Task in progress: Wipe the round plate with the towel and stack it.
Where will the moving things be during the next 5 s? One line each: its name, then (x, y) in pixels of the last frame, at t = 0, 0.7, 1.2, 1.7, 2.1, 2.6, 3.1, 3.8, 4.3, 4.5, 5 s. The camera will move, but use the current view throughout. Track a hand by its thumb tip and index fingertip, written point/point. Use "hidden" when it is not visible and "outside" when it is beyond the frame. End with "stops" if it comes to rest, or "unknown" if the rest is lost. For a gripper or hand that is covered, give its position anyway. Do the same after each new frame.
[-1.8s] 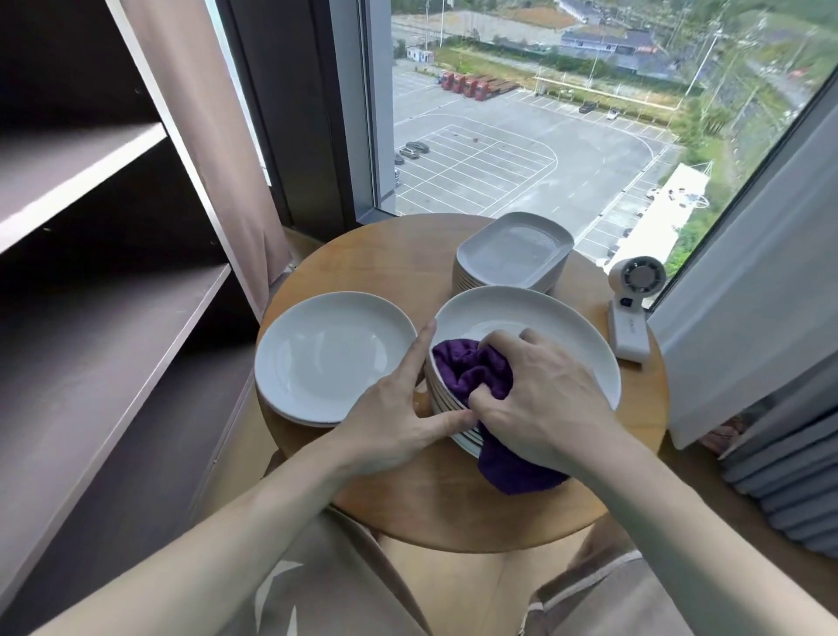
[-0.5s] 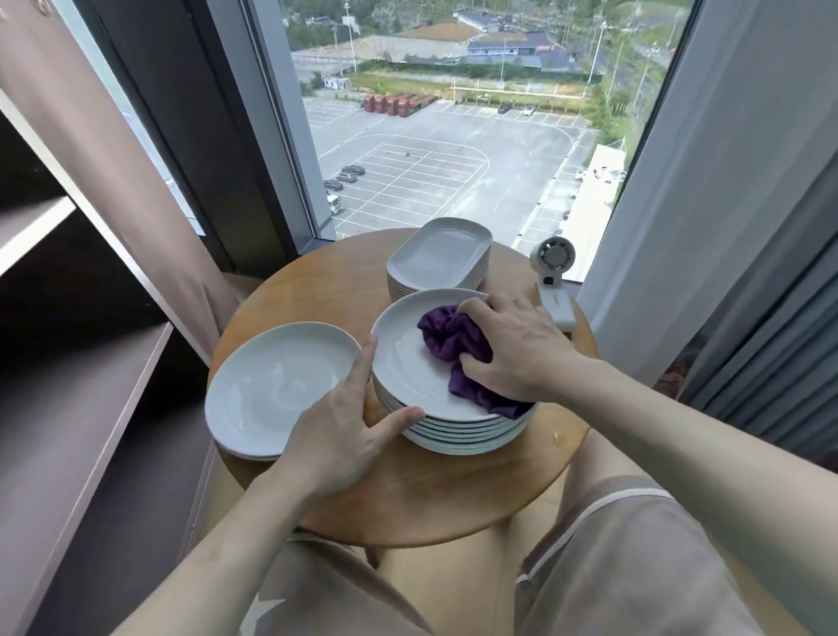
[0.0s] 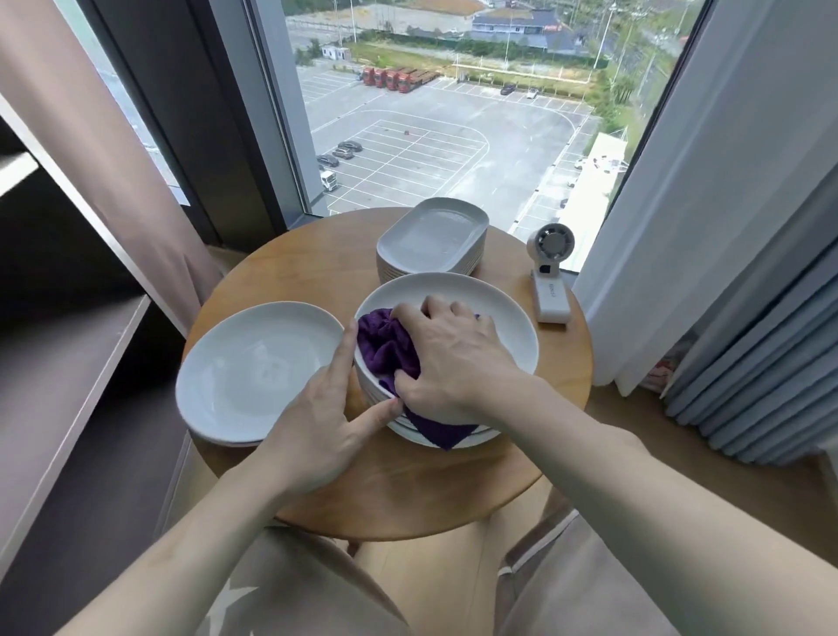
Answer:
purple towel: (393, 361) (426, 318) (453, 362) (385, 351) (413, 320) (452, 355) (465, 368) (542, 331) (560, 329) (564, 332) (558, 329)
round white plate: (446, 345) (446, 345) (446, 345) (446, 345) (446, 345) (446, 345) (446, 345) (441, 341) (443, 330) (461, 322) (466, 292)
left hand: (401, 399)/(355, 312) (401, 400)/(352, 318) (403, 401)/(353, 314) (403, 401)/(353, 308) (403, 402)/(362, 316) (404, 401)/(362, 317) (406, 398)/(408, 378) (401, 385)/(405, 392) (410, 350)/(411, 368) (414, 316)/(420, 335) (405, 265)/(418, 303)
right hand: (393, 370)/(400, 326) (417, 318)/(432, 277) (445, 363)/(460, 328) (382, 355)/(391, 315) (407, 318)/(427, 281) (447, 359)/(456, 318) (460, 381)/(466, 321) (533, 330)/(555, 283) (555, 305)/(580, 280) (556, 303)/(579, 286) (548, 304)/(575, 282)

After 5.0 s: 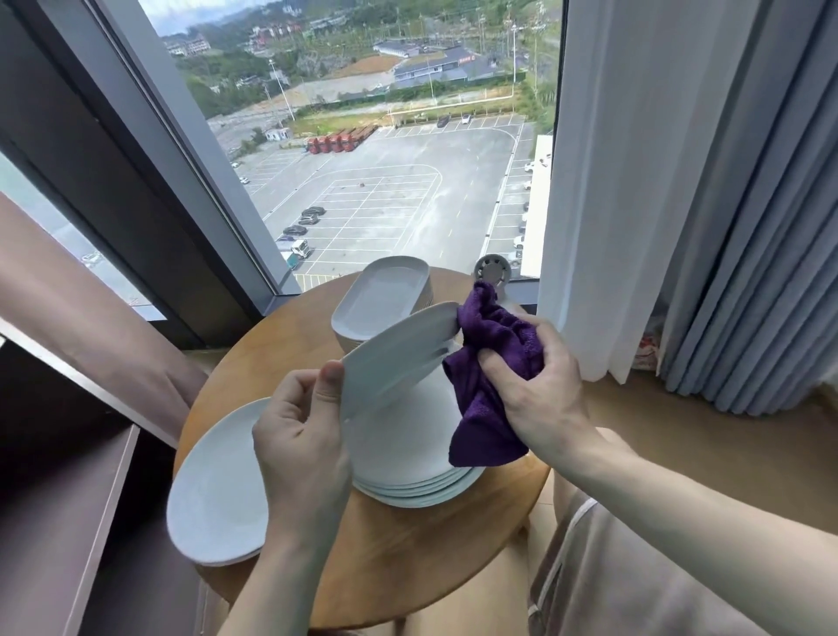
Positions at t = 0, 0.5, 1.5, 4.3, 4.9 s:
purple towel: (492, 370) (464, 347) (435, 407) (302, 441) (332, 382)
round white plate: (399, 361) (376, 353) (366, 395) (379, 410) (386, 412)
left hand: (328, 360)/(355, 386) (286, 370)/(319, 369) (304, 399)/(321, 405) (281, 430)/(317, 407) (346, 453)/(349, 436)
right hand: (478, 349)/(494, 323) (449, 326)/(473, 296) (427, 402)/(433, 350) (272, 424)/(278, 370) (312, 348)/(312, 336)

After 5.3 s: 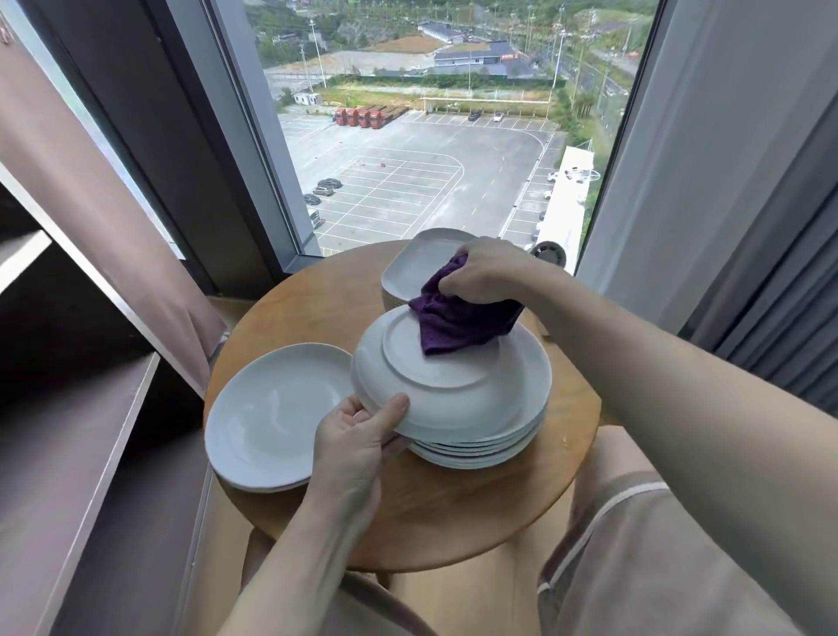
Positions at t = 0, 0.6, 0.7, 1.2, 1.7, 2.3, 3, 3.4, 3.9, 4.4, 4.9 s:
purple towel: (461, 312) (499, 381) (485, 387) (433, 415) (440, 345) (443, 392) (446, 340) (459, 368) (505, 381) (492, 409) (516, 384)
round white plate: (441, 371) (437, 371) (440, 369) (440, 369) (442, 371) (441, 366) (444, 370) (442, 371) (443, 370) (442, 370) (416, 365)
left hand: (405, 400)/(398, 385) (403, 400)/(395, 378) (405, 399)/(398, 379) (402, 400)/(398, 382) (408, 396)/(398, 380) (403, 396)/(405, 386) (407, 394)/(399, 379) (405, 397)/(404, 382) (404, 397)/(398, 377) (405, 398)/(399, 377) (387, 380)/(368, 348)
right hand: (448, 285)/(454, 286) (495, 378)/(504, 331) (472, 404)/(491, 340) (403, 390)/(410, 361) (431, 321)/(427, 298) (423, 368)/(428, 355) (434, 321)/(452, 299) (456, 370)/(462, 315) (499, 423)/(510, 327) (501, 455)/(494, 374) (512, 412)/(527, 335)

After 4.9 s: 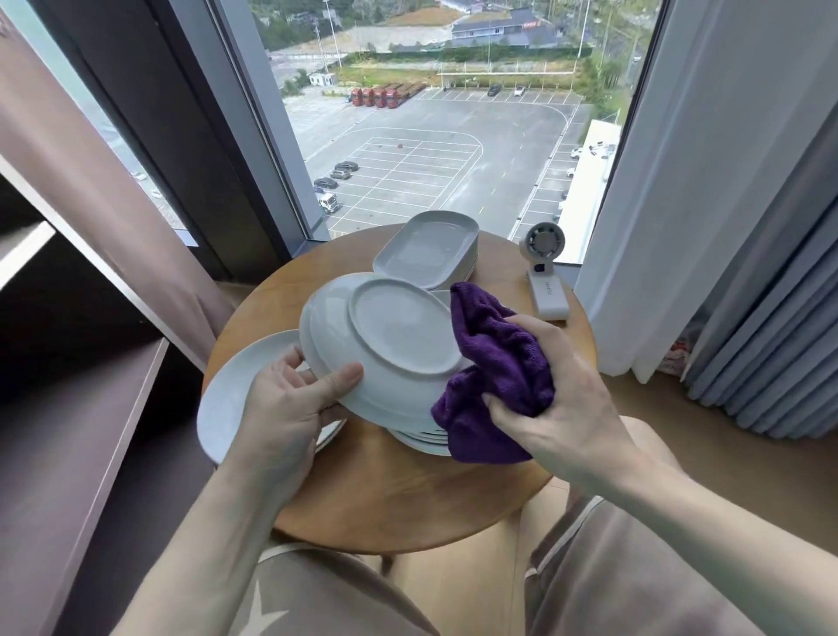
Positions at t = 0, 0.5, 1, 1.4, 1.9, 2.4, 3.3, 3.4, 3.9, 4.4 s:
purple towel: (492, 371) (492, 372) (490, 371) (492, 372) (490, 373) (490, 372) (469, 377) (461, 388) (398, 384) (406, 342)
round white plate: (389, 351) (364, 287) (282, 326) (285, 366) (281, 391) (280, 389) (279, 386) (276, 395) stops
left hand: (355, 367)/(343, 335) (354, 362)/(339, 329) (270, 389)/(271, 355) (266, 427)/(273, 389) (273, 457)/(295, 439) (302, 440)/(310, 428) (340, 416)/(328, 384) (342, 393)/(319, 352) (398, 427)/(364, 355) (403, 432)/(370, 359)
right hand: (488, 399)/(504, 320) (485, 401)/(499, 324) (483, 402)/(499, 323) (483, 403)/(498, 324) (485, 403)/(498, 321) (483, 403)/(497, 321) (463, 392)/(469, 324) (444, 386)/(452, 334) (385, 388)/(371, 335) (397, 345)/(406, 302)

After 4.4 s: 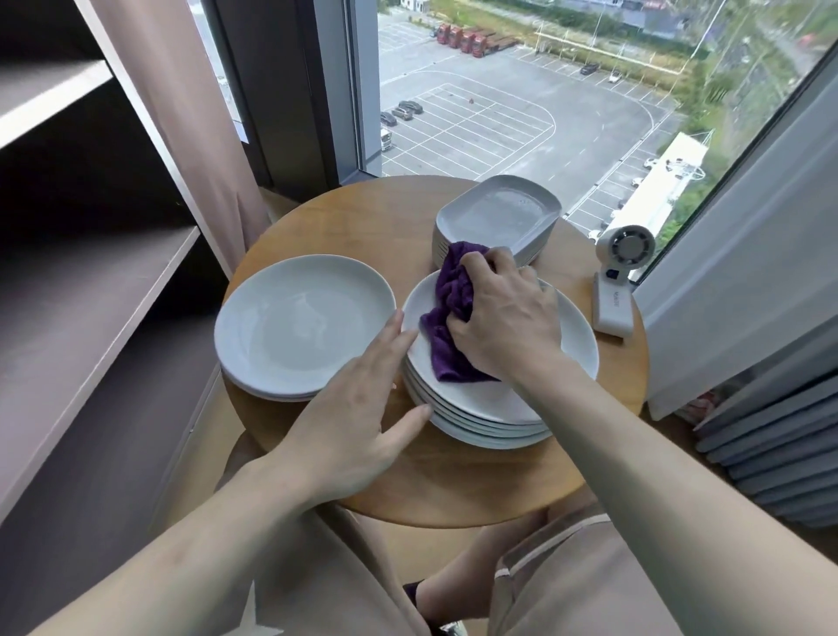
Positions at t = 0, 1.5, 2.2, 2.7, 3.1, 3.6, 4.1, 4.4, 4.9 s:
purple towel: (454, 311) (438, 342) (506, 335) (487, 362) (448, 329) (479, 291) (506, 347) (491, 357) (451, 304)
left hand: (432, 407)/(418, 319) (435, 421)/(412, 313) (414, 404)/(410, 309) stops
right hand: (444, 311)/(467, 268) (426, 347)/(444, 304) (495, 338)/(519, 290) (495, 394)/(481, 301) (421, 354)/(457, 285) (464, 312)/(494, 271) (505, 343)/(540, 287) (489, 361)/(491, 300) (433, 323)/(451, 270)

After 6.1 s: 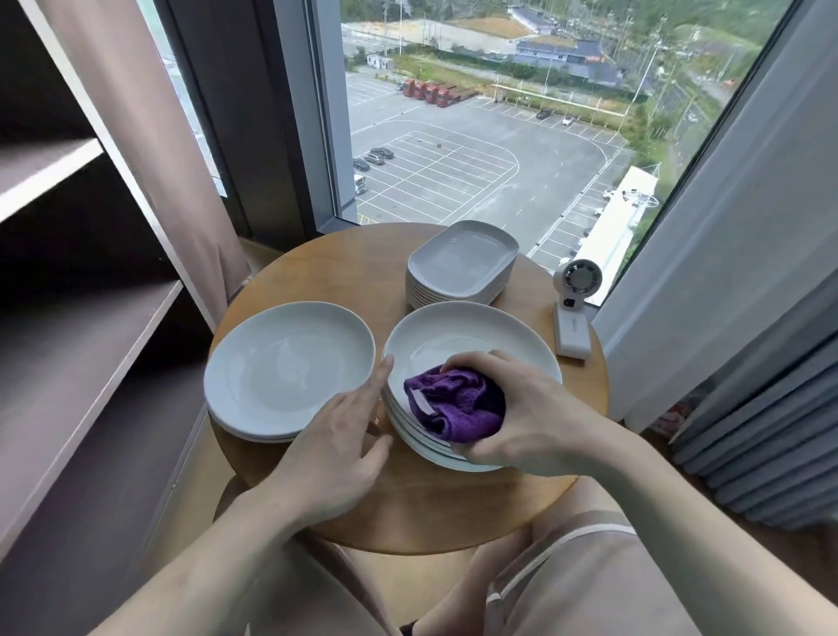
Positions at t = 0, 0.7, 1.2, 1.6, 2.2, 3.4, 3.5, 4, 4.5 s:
purple towel: (456, 403) (435, 343) (480, 403) (516, 383) (526, 387) (560, 365) (583, 358) (603, 361) (590, 365)
round white plate: (473, 372) (473, 372) (473, 372) (473, 372) (471, 375) (467, 367) (469, 365) (490, 326) (456, 317)
left hand: (392, 430)/(386, 347) (391, 433)/(394, 352) (409, 424)/(421, 382) (461, 446)/(444, 426) (442, 403)/(424, 401) (458, 415)/(437, 417) (458, 408)/(439, 416) (431, 327)/(430, 356) (378, 316)/(413, 324)
right hand: (458, 449)/(440, 371) (417, 374)/(427, 321) (484, 443)/(471, 376) (503, 429)/(513, 348) (512, 434)/(526, 351) (536, 403)/(566, 334) (550, 384)/(587, 330) (582, 361)/(601, 319) (561, 367)/(595, 328)

